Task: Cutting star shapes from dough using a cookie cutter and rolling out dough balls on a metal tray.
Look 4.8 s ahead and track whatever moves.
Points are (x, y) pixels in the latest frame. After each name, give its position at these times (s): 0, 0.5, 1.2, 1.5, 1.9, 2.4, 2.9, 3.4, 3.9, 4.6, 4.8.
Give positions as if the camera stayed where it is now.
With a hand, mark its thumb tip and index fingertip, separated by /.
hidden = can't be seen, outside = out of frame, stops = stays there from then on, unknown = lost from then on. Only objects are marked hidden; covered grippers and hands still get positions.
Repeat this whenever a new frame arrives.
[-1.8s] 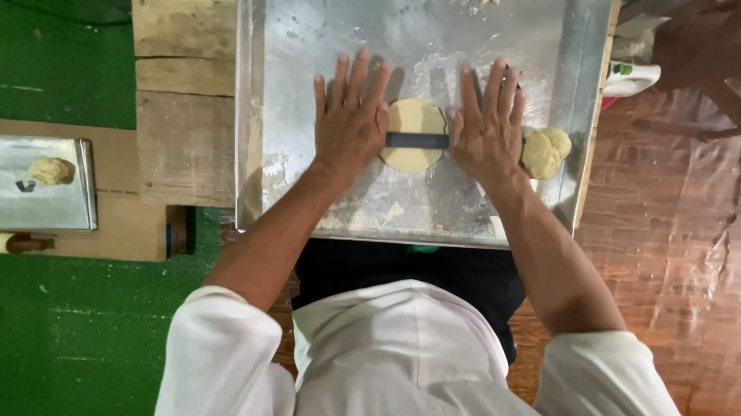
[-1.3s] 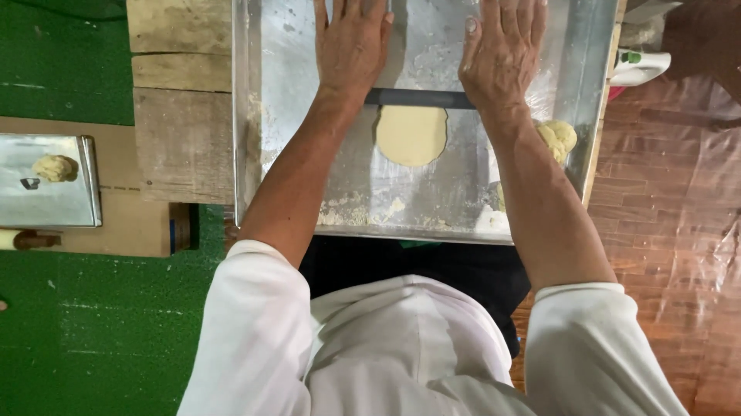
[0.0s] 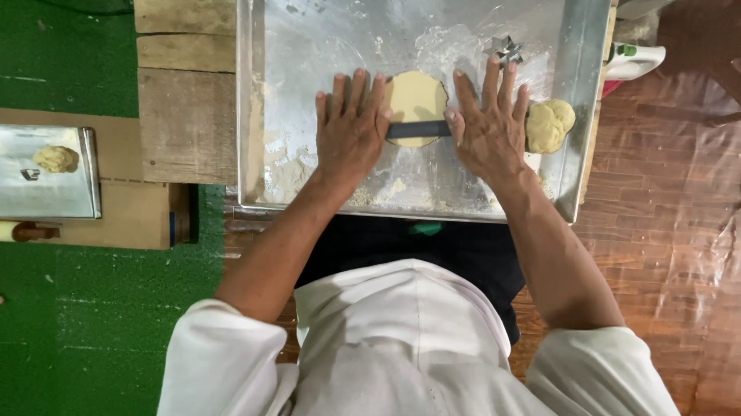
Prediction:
dark gray rolling pin: (417, 129) (420, 108) (421, 105) (423, 121) (422, 136) (417, 165) (413, 177) (413, 177) (413, 177) (421, 174) (417, 160)
flat round dough sheet: (415, 109) (415, 109) (414, 110) (416, 108) (415, 108) (413, 109) (415, 113) (415, 121) (415, 122) (398, 102) (398, 102)
left hand: (385, 112)/(377, 75) (391, 62)/(385, 20) (404, 58)/(384, 20) (399, 97)/(390, 57) (399, 124)/(390, 94) (390, 137)/(384, 110) (415, 80)/(411, 78) (411, 125)/(424, 87) (412, 108)/(415, 111) (387, 203)/(382, 177) (377, 168)/(370, 161)
right hand: (450, 109)/(458, 68) (456, 68)/(469, 27) (452, 65)/(467, 21) (452, 94)/(455, 68) (452, 125)/(457, 92) (450, 175)/(452, 144) (457, 124)/(454, 97) (435, 111)/(427, 106) (434, 133)/(434, 116) (464, 181)/(458, 155) (451, 163)/(448, 141)

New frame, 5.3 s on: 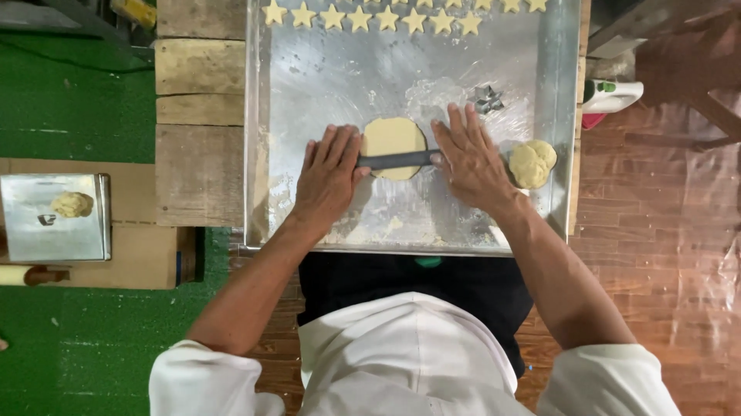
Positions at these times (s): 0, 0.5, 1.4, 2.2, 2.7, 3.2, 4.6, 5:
dark gray rolling pin: (398, 161) (395, 120) (400, 170) (399, 202) stops
metal star cookie cutter: (487, 99) (487, 99) (487, 99) (487, 99) (487, 99) (487, 99) (395, 121) (395, 121)
left hand: (369, 166)/(359, 136) (357, 72)/(350, 46) (365, 180)/(358, 145) (378, 141)/(373, 116) (383, 131)/(386, 132) (382, 126)/(387, 116) (385, 129)/(387, 121) (383, 127)/(387, 122)
right hand: (433, 154)/(432, 124) (429, 76)/(435, 38) (428, 187)/(438, 147) (430, 140)/(423, 116) (414, 140)/(410, 135) (421, 126)/(413, 111) (401, 139)/(406, 117) (399, 135)/(406, 115)

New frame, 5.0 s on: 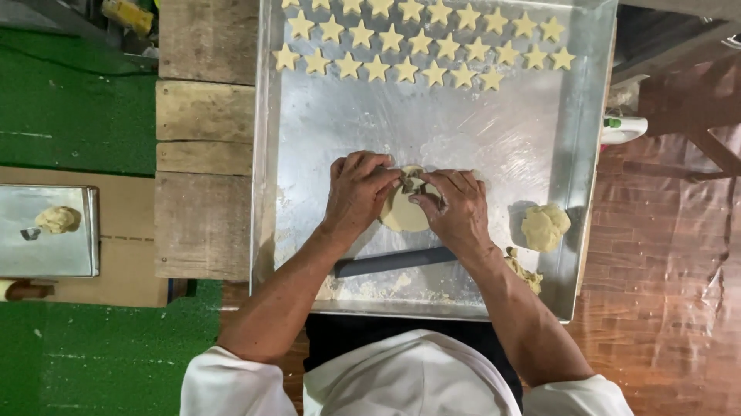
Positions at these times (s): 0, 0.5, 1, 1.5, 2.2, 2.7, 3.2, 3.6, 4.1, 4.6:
dark gray rolling pin: (409, 259) (409, 259) (411, 261) (419, 191) (415, 184) (414, 172) (415, 185) (413, 236) (426, 257) (420, 262)
left hand: (397, 181)/(401, 176) (391, 171)/(397, 158) (369, 276)/(370, 255) (378, 199)/(372, 182) (380, 189)/(375, 176) (376, 167)/(370, 170) (378, 191)/(373, 183) (381, 244)/(378, 233) (383, 268)/(382, 258) (373, 258)/(373, 251)
right hand: (414, 194)/(422, 175) (409, 194)/(424, 168) (439, 270)/(440, 250) (453, 202)/(457, 186) (447, 192)/(449, 179) (453, 172)/(452, 166) (447, 194)/(450, 183) (445, 232)/(439, 216) (418, 195)/(423, 178) (425, 179)/(430, 170)

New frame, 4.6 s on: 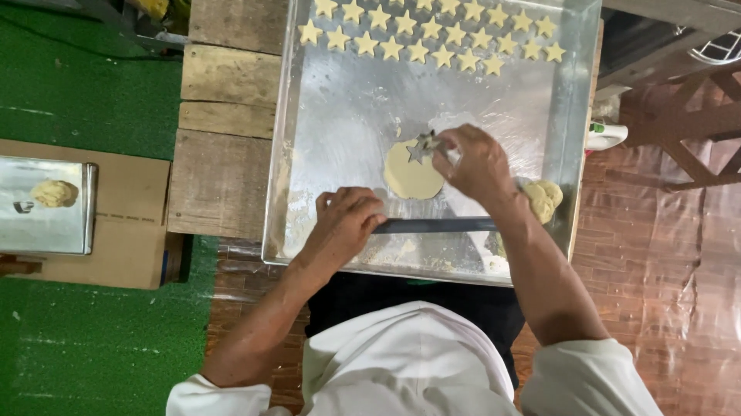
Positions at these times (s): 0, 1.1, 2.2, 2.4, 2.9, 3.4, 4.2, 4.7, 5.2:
metal star cookie cutter: (428, 143) (439, 175) (442, 190) (443, 195) (447, 210) (453, 217) (402, 203) stops
star-shaped dough piece: (428, 144) (438, 176) (443, 190) (448, 194) (454, 206) (481, 153) (514, 91) (512, 89) (518, 74)
left hand: (383, 219)/(382, 215) (426, 178)/(426, 163) (434, 185)/(439, 170) (435, 190)/(445, 175) (444, 201)/(457, 196) (452, 207)/(466, 207) (392, 193)/(406, 183) (388, 199)/(402, 189) (387, 201)/(400, 190)
right hand: (432, 150)/(437, 143) (438, 183)/(445, 163) (446, 205)/(462, 174) (451, 211)/(461, 178) (441, 220)/(459, 187) (460, 206)/(450, 191) (523, 93)/(525, 83) (519, 102)/(520, 85) (521, 88)/(525, 72)

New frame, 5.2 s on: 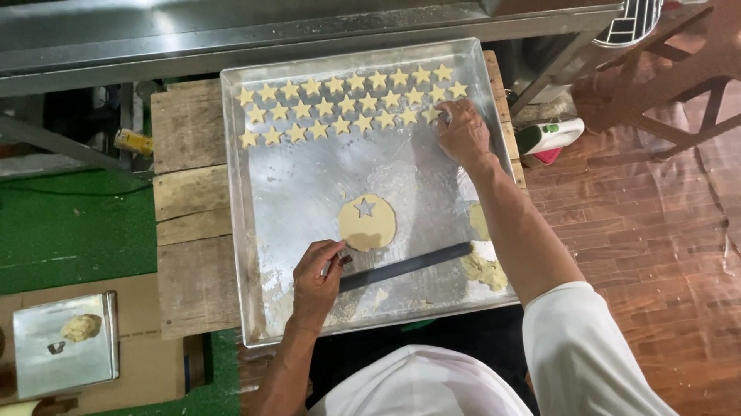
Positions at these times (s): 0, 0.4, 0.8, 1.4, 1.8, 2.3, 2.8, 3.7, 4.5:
metal star cookie cutter: (343, 259) (342, 258) (339, 248) (364, 235) (365, 239) (352, 221) (356, 222) stops
left hand: (339, 257)/(344, 244) (337, 257)/(343, 243) (330, 247)/(333, 230) (358, 234)/(356, 229) (365, 253)/(357, 234) (347, 229)/(337, 215) (361, 229)/(343, 217) stops
right hand: (439, 124)/(438, 111) (437, 122)/(437, 108) (440, 147)/(437, 132) (372, 238)/(365, 231) (371, 239)/(367, 234) (434, 273)/(432, 272) (437, 282)/(438, 281) stops

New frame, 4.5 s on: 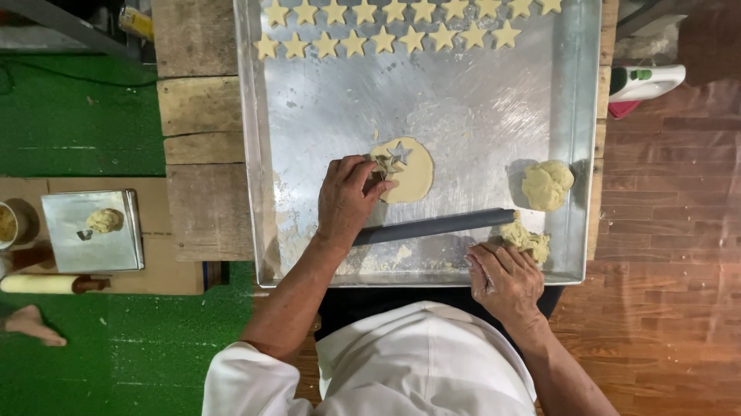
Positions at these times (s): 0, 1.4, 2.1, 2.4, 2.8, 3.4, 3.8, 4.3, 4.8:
dark gray rolling pin: (432, 226) (414, 224) (404, 190) (398, 178) (394, 170) (396, 162) (396, 166) (398, 158) (397, 173)
left hand: (394, 182)/(374, 164) (370, 180)/(370, 173) (368, 193)/(357, 180) (364, 183)/(350, 172) (359, 175)/(344, 173) (350, 146)/(335, 167) (354, 160)/(339, 168) (349, 146)/(337, 164) (355, 177)/(339, 175)
right hand: (471, 255)/(470, 252) (455, 222)/(455, 208) (447, 189)/(446, 177) (439, 174)/(437, 163) (441, 161)/(432, 156) (437, 159)/(432, 150) (433, 164)/(432, 154) (437, 159)/(433, 149) (435, 180)/(433, 165)

